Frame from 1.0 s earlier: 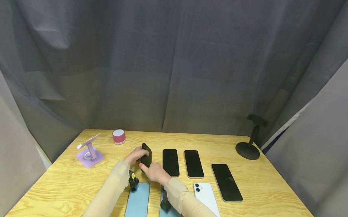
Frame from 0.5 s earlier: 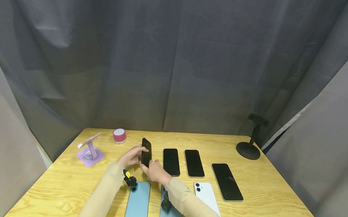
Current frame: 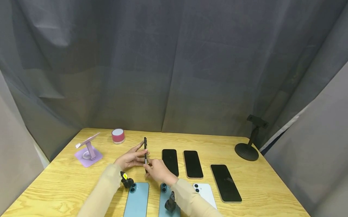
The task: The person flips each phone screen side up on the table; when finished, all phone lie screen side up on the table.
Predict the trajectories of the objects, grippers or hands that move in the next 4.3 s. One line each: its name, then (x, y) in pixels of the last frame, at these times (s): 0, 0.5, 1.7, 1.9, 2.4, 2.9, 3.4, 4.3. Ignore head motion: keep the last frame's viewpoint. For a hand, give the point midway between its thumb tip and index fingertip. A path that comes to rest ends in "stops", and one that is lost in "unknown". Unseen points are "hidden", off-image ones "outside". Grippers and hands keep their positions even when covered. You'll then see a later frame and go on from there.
black phone: (146, 154) (145, 155) (144, 160) (144, 160) (145, 161) stops
left hand: (151, 145) (151, 152) (144, 153) (144, 153) (145, 154) stops
right hand: (150, 160) (153, 156) (155, 174) (156, 174) (155, 175) (157, 168) stops

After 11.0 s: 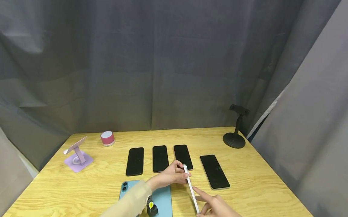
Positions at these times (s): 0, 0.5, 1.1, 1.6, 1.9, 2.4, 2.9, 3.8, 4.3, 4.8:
white phone: (191, 189) (191, 188) (193, 193) stops
left hand: (192, 169) (191, 171) (189, 176) (190, 179) (191, 179) (190, 180) (189, 180) (166, 179) stops
right hand: (198, 199) (202, 197) (207, 196) (205, 199) (204, 199) (204, 200) (203, 200) (173, 203) stops

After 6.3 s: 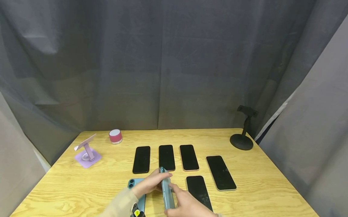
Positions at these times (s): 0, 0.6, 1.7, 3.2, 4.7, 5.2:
teal phone: (167, 190) (173, 191) (169, 194) stops
teal phone: (136, 198) (136, 198) (136, 198) (136, 198) (130, 203) (129, 201)
left hand: (177, 173) (174, 171) (167, 178) (167, 181) (143, 177) (142, 179)
right hand: (171, 194) (173, 181) (179, 192) (180, 197) (145, 201) (146, 201)

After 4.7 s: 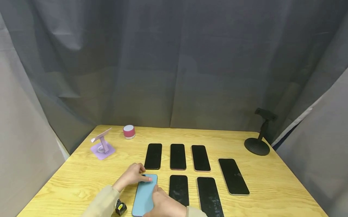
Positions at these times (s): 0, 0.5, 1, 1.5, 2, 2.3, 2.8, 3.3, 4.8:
right hand: (155, 197) (156, 197) (156, 197) (155, 196) (150, 187) (150, 186) (148, 187) (149, 183) (155, 189)

